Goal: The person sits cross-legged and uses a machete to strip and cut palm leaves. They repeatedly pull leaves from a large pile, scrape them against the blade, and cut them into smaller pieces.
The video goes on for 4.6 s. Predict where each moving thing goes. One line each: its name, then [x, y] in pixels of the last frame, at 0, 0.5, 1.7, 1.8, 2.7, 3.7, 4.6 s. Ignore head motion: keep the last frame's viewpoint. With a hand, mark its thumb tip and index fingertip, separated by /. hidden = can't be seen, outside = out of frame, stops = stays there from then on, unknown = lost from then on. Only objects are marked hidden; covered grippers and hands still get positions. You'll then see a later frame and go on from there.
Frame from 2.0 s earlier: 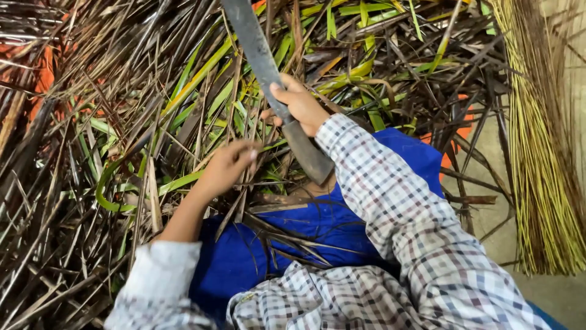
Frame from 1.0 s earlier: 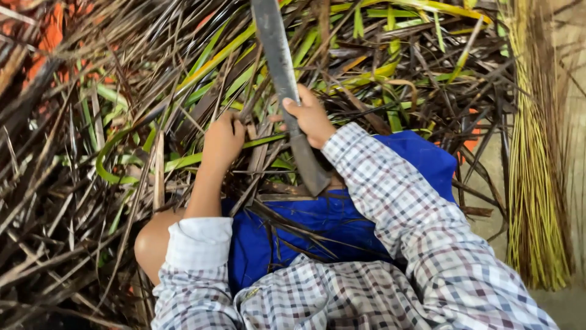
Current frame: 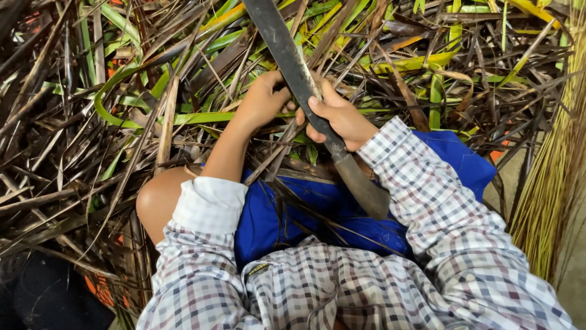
machete: [307, 93] [302, 108] [292, 115] [293, 115] [297, 117] [303, 129] [316, 109]
long brown palm leaflet: [334, 37] [322, 41] [401, 56] [402, 50] [352, 57] [332, 76] [320, 72]
left hand: [295, 86]/[302, 87] [285, 94]/[293, 91] [277, 100]/[282, 104] [273, 102]/[282, 103] [307, 104]/[304, 103] [287, 116]/[284, 119] [283, 113]/[278, 115]
right hand: [310, 98]/[302, 76] [310, 116]/[300, 86] [311, 140]/[302, 95] [312, 141]/[302, 94] [319, 148]/[306, 94] [306, 134]/[294, 107] [314, 112]/[312, 80]

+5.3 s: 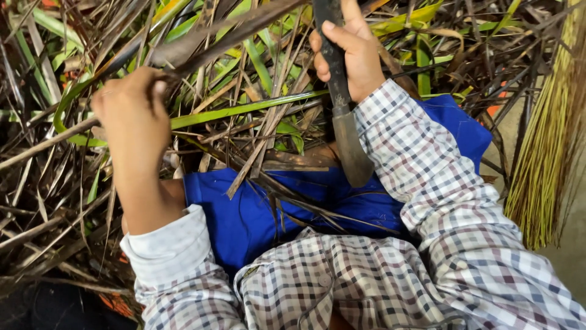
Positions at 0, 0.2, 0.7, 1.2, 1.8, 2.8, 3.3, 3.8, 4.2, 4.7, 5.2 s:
machete: [331, 37] [350, 27] [392, 14] [441, 2] [247, 103] [262, 92] [315, 56] [334, 50] [307, 68] [293, 68] [321, 55]
long brown palm leaflet: [238, 35] [235, 27] [201, 14] outside [289, 21] [290, 40] [288, 30] [287, 39] [289, 61] [284, 76] [320, 49]
left hand: [155, 86]/[165, 83] [137, 84]/[150, 82] [73, 90]/[77, 78] [46, 94]/[43, 79] [213, 83]/[224, 75] [236, 78]/[238, 90] [225, 78]/[212, 93] [251, 91]/[238, 60] [257, 84]/[256, 74] [235, 82]/[252, 86] [225, 91]/[236, 74]
right hand: [326, 26]/outside [347, 7]/outside outside outside [265, 118]/[247, 82] [272, 101]/[259, 70] [310, 49]/[306, 12] [332, 35]/outside [309, 78]/[317, 18] [301, 102]/[312, 30] [326, 83]/[340, 11]

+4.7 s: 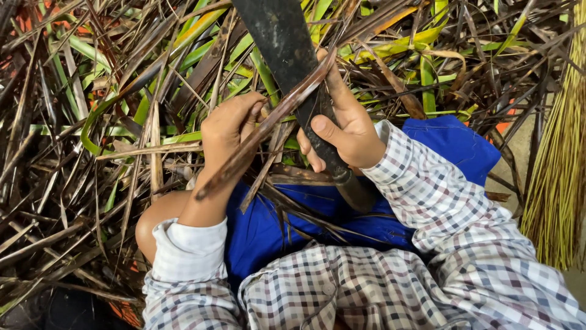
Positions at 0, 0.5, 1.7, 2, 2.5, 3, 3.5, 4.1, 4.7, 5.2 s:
machete: [307, 90] [333, 78] [431, 29] [435, 27] [450, 9] [459, 24] [379, 24] [390, 31] [391, 57] [274, 96]
long brown palm leaflet: [298, 96] [332, 73] [384, 40] [384, 45] hidden hidden hidden [305, 215] [398, 78] [378, 70]
left hand: [252, 102]/[267, 105] [244, 111]/[254, 96] [158, 88]/[164, 89] [159, 91]/[152, 85] [118, 60]/[110, 51] [109, 60]/[93, 46] outside [39, 149]/[55, 140] [209, 93]/[222, 79] [95, 75]/[81, 55]
right hand: [313, 120]/[324, 56] [337, 103]/[350, 38] [441, 3]/outside outside outside outside [374, 31]/outside [385, 44]/outside [393, 82]/[402, 42] [275, 107]/[270, 89]

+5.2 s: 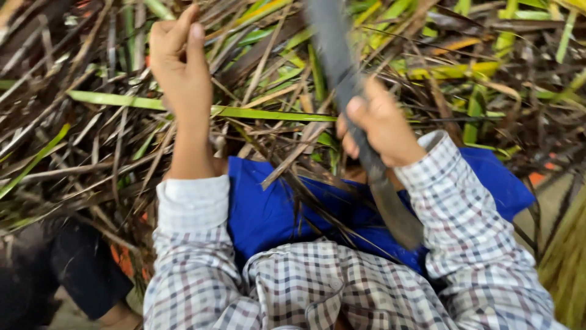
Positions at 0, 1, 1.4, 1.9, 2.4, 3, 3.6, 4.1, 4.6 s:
machete: [348, 92] [339, 101] [336, 101] [335, 101] [333, 103] [412, 87] [414, 91] [351, 107] [354, 104]
long brown palm leaflet: [463, 89] [427, 66] [408, 54] [389, 54] [370, 60] [322, 48] hidden hidden hidden
left hand: [194, 30]/[189, 8] [301, 85]/[308, 80] [305, 94]/[313, 90] [301, 102]/[305, 94] [288, 105]/[296, 100] [226, 82]/[237, 80] [272, 61]/[275, 58] [299, 90]/[304, 84] [297, 95]/[303, 88]
right hand: [348, 102]/[343, 85] [354, 124]/[343, 75] [350, 124]/[346, 75] [346, 116]/[342, 73] [339, 108]/[340, 74] [418, 53]/[419, 55] [425, 75]/[436, 40] [361, 113]/[351, 72] [365, 109]/[352, 68]

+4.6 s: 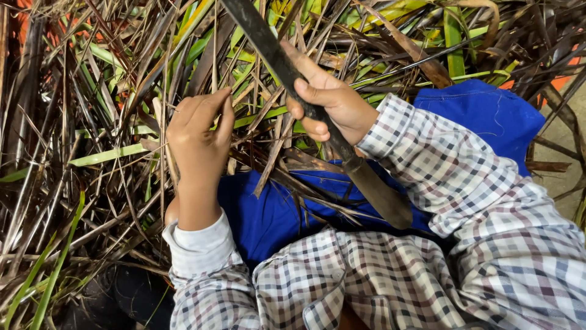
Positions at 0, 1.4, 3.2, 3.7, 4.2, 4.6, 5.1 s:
machete: [295, 84] [284, 88] [318, 4] stops
left hand: [228, 99]/[228, 91] [218, 108]/[221, 100] [184, 62]/[182, 54] [307, 89]/[277, 52] [207, 119]/[200, 84] [287, 222]/[290, 185] unknown
right hand: [297, 90]/[278, 46] [294, 100]/[269, 54] [319, 43]/outside [243, 177]/[231, 166] [561, 67]/[544, 73] outside outside

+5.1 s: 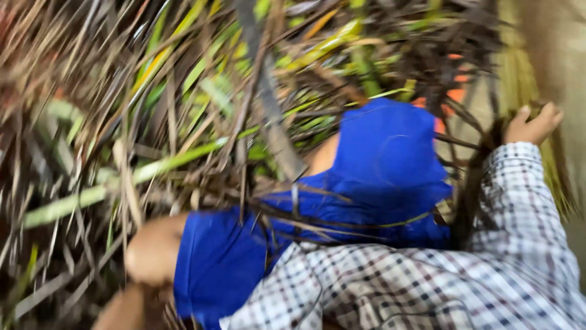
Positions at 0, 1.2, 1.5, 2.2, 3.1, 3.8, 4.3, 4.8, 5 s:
machete: [263, 82] [263, 82] [263, 82] [263, 82] [263, 82] [254, 77] [295, 15] [278, 30] [285, 41]
right hand: [526, 107]/[547, 104] [273, 132]/[271, 96] [371, 197]/[361, 176] [436, 173]/[451, 166] unknown

